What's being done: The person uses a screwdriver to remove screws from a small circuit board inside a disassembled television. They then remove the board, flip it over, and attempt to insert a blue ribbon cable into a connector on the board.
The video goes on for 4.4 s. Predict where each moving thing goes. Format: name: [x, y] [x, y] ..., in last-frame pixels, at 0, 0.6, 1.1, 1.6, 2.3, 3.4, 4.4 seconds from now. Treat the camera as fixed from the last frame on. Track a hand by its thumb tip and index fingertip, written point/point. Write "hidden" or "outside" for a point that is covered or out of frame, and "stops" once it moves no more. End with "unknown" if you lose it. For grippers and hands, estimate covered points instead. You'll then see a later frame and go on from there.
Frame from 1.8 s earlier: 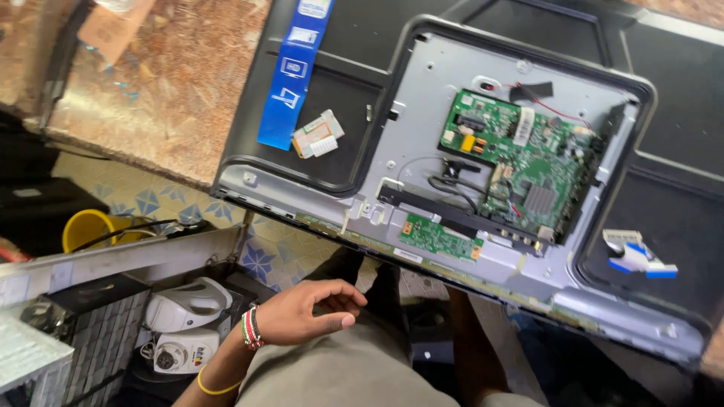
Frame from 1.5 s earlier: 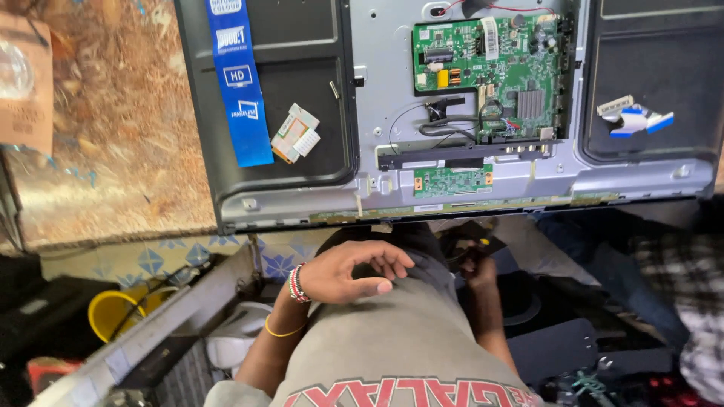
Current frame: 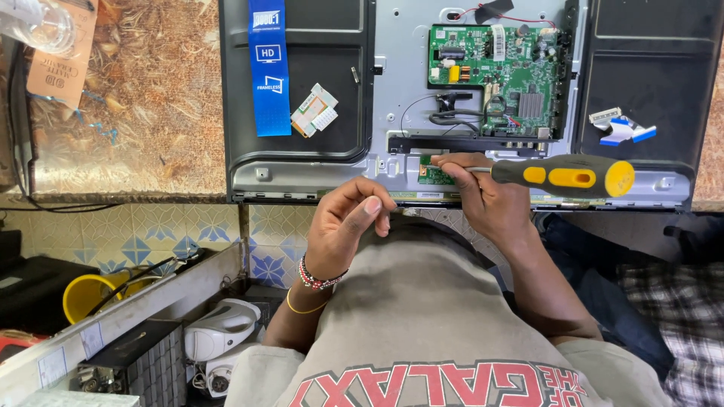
yellow and black screwdriver: [549, 174] [510, 156] [480, 163] [506, 170] [499, 158] [511, 142] [499, 169]
left hand: [373, 201]/[390, 204] [493, 222]/[504, 138] [491, 180]/[465, 149] [476, 202]/[490, 159] [467, 198]/[477, 152] [483, 224]/[482, 138] [472, 212]/[464, 149]
right hand: [452, 169]/[443, 166] [447, 175]/[450, 144] [431, 178]/[442, 184] [436, 190]/[438, 202] [445, 187]/[454, 207] [432, 190]/[443, 182] [456, 192]/[436, 172]

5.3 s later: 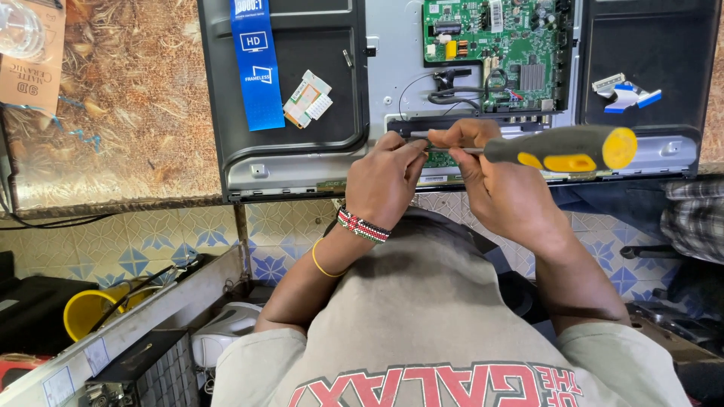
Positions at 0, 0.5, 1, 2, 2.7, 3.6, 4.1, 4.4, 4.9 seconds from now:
yellow and black screwdriver: [543, 150] [540, 150] [698, 152] [623, 143] [652, 109] [619, 139] [630, 149] [631, 149] [640, 146]
left hand: [422, 157]/[426, 142] [429, 152]/[430, 144] [411, 135]/[409, 157] [534, 154]/[546, 124] [633, 138]/[671, 88] [614, 161]/[580, 129] [611, 175]/[623, 138] [600, 167]/[566, 140] [548, 156]/[571, 135]
right hand: [449, 149]/[445, 139] [453, 150]/[445, 140] [572, 142]/[560, 131] [527, 138]/[535, 129] [547, 145]/[540, 139] [530, 162]/[532, 168] [551, 164]/[545, 170] [697, 212]/[688, 115] [704, 146]/[665, 104]

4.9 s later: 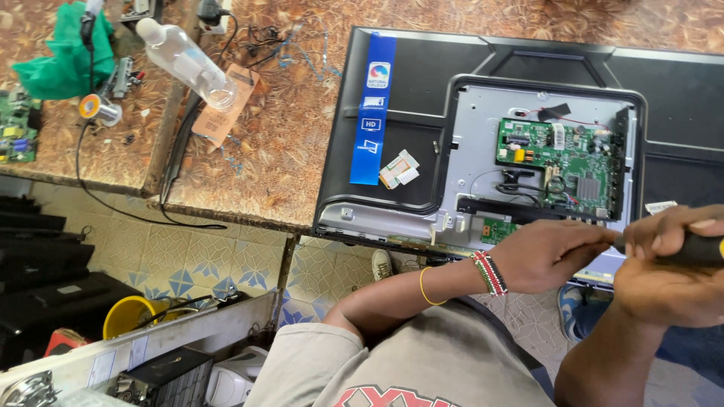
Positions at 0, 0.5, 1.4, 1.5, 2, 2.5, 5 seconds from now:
yellow and black screwdriver: [679, 249] [668, 253] [625, 242] [623, 244] [674, 236] [705, 285] hidden
left hand: [599, 246]/[621, 235] [599, 247]/[614, 249] [562, 243]/[557, 237] [564, 245]/[559, 238] [610, 244]/[611, 245] [603, 273]/[576, 245] [414, 139]/[412, 135]
right hand: outside/[696, 219] [708, 250]/[669, 232] [704, 251]/[665, 244] [694, 251]/[661, 253] outside/[692, 214] [588, 244]/[589, 238] unknown

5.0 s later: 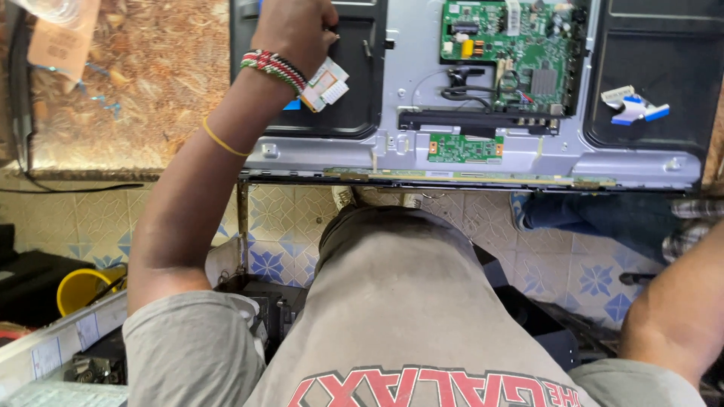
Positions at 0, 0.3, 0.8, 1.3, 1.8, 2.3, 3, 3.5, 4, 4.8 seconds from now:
long green circuit board: [465, 148] [465, 148] [466, 155] [466, 156] [466, 156] [465, 151] [463, 151] [461, 155] [466, 160] [461, 177]
black flat cable with connector: [477, 132] [477, 132] [477, 132] [477, 132] [477, 132] hidden hidden hidden hidden [476, 155]
left hand: [337, 43]/[333, 38] [407, 114]/[401, 108] [451, 211]/[431, 161] [431, 193]/[435, 156] [443, 174]/[439, 145] [445, 170]/[445, 137] [450, 188]/[439, 173] [447, 194]/[437, 174] [450, 199]/[439, 174] [459, 180]/[467, 154]

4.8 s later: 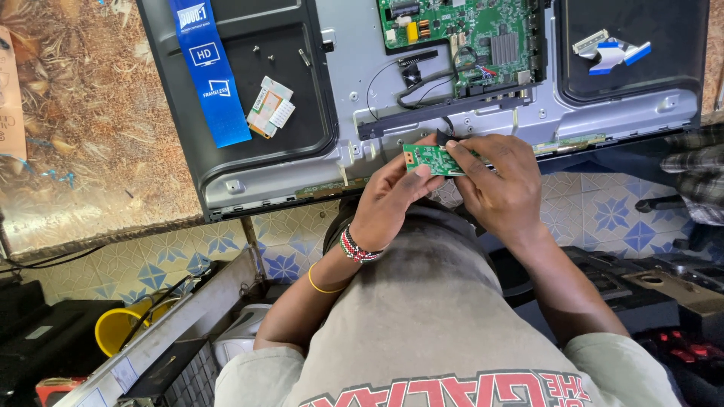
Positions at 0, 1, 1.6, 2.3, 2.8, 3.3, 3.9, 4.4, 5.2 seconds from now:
long green circuit board: [438, 161] [409, 145] [411, 141] [405, 143] [408, 143] [399, 142] stops
black flat cable with connector: [446, 139] [430, 140] [434, 142] [432, 145] [433, 151] [427, 143] [428, 148] stops
left hand: [432, 170]/[437, 137] [425, 163]/[416, 154] [411, 152]/[413, 146] [400, 154]/[402, 156] [399, 148]/[404, 152] [398, 136]/[395, 158] [402, 138]/[401, 157] [401, 146]/[409, 144] [398, 143]/[411, 134]
right hand: [457, 158]/[451, 140] [441, 154]/[427, 123] [435, 144]/[422, 132] [429, 147]/[428, 144] [431, 148]/[426, 147] [443, 167]/[423, 121] [440, 166]/[425, 124] [440, 159]/[435, 156] [438, 166]/[421, 125]

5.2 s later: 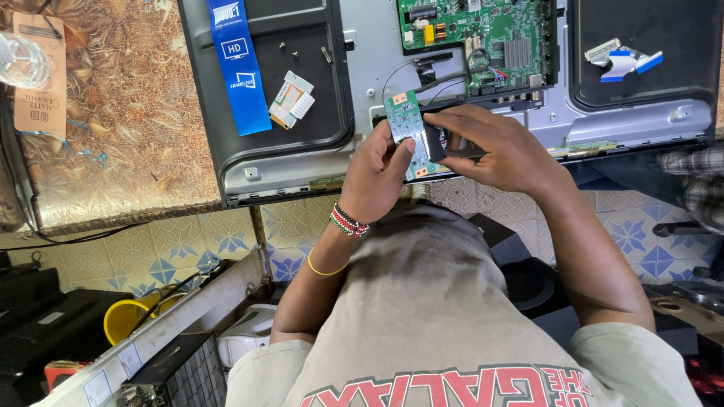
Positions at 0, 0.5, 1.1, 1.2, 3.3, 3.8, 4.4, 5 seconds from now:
long green circuit board: [411, 133] [410, 135] [410, 136] [409, 135] [296, 24] [285, 29] stops
small circuit board with blue-tipped white ribbon: [291, 99] [291, 99] [291, 99] [291, 99] [291, 99] [291, 98] [335, 132] [394, 152]
left hand: [407, 135]/[420, 127] [408, 135]/[421, 120] [408, 133]/[421, 121] [408, 132]/[421, 120] [280, 33]/[262, 18] [310, 128]/[268, 86] [312, 130]/[310, 130] [394, 153]/[388, 126]

